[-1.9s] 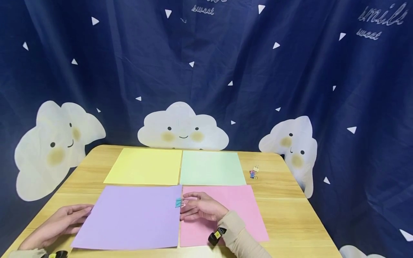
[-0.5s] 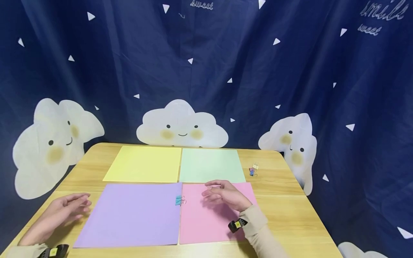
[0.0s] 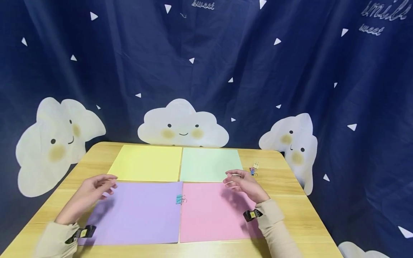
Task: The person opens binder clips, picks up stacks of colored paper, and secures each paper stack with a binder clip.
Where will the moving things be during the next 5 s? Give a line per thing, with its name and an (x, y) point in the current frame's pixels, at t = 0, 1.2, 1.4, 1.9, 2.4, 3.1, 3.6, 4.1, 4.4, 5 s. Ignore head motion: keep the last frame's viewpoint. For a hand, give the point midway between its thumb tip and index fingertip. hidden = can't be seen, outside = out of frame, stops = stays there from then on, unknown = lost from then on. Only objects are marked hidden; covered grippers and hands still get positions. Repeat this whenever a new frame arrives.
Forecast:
left hand: (114, 180) (182, 179) (185, 183) (186, 194) (187, 197) (187, 195) (187, 193) (187, 192) (189, 192) (196, 182)
right hand: (226, 176) (247, 161) (249, 161) (254, 165) (255, 172) stops

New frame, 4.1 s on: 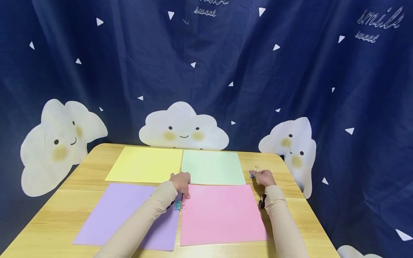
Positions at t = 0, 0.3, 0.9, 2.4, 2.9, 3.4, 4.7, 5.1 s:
left hand: (187, 193) (189, 193) (196, 184) (191, 190) (192, 189) (200, 189) (194, 193) (187, 189)

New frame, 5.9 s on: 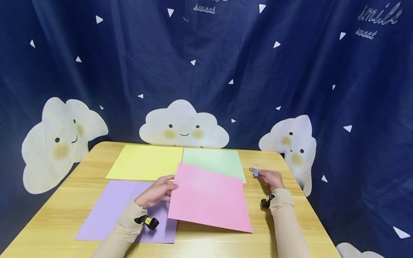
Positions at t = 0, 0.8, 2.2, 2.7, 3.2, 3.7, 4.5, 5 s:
pink paper stack: (210, 198) (198, 184) (193, 179) (191, 177) stops
blue binder clip: (256, 173) (258, 174) (262, 174) (263, 171) (261, 169) (257, 168) (241, 167) (233, 169)
left hand: (177, 183) (165, 175) (160, 172) (157, 170) stops
right hand: (258, 172) (260, 174) (265, 176) (266, 173) (265, 172) (260, 170) (246, 168) (238, 170)

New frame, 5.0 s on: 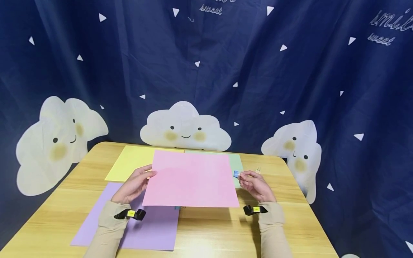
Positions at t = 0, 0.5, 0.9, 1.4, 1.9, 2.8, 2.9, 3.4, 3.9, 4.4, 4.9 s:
right hand: (241, 175) (239, 176) (237, 179) (237, 180) (235, 180) (235, 177) (236, 177) (234, 174) (230, 177) stops

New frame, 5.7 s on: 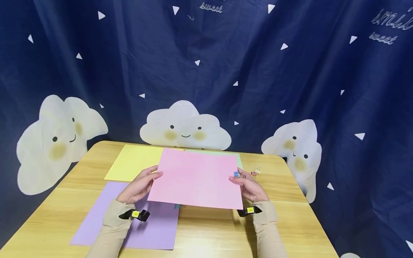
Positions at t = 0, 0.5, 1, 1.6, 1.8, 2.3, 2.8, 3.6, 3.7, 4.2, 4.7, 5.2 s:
pink paper stack: (197, 178) (199, 178) (203, 180) (209, 183) (210, 184) (213, 188) (217, 194) (222, 205) (223, 207) (224, 214) stops
blue binder clip: (236, 174) (238, 174) (243, 175) (247, 177) (248, 178) (253, 181) (256, 187) (260, 196) (260, 197) (260, 201) (259, 203) (258, 206)
left hand: (160, 170) (161, 171) (166, 173) (170, 176) (171, 176) (174, 180) (176, 190) (180, 200) (181, 201) (184, 213) stops
right hand: (232, 174) (232, 174) (235, 175) (240, 177) (241, 178) (246, 181) (248, 187) (252, 197) (252, 198) (252, 203) (252, 205) (257, 203)

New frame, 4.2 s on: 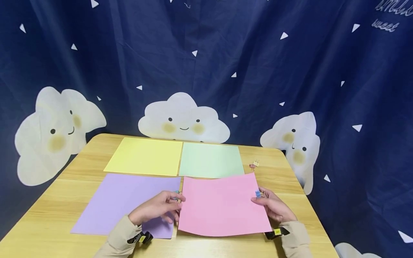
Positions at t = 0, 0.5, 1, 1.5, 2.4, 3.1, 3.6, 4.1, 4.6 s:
left hand: (182, 204) (182, 205) (181, 205) (179, 201) (163, 188) (129, 159) (111, 151) (110, 158) (116, 168)
right hand: (250, 195) (249, 197) (254, 195) (258, 193) (265, 190) (270, 175) (270, 162) (266, 162) (261, 166)

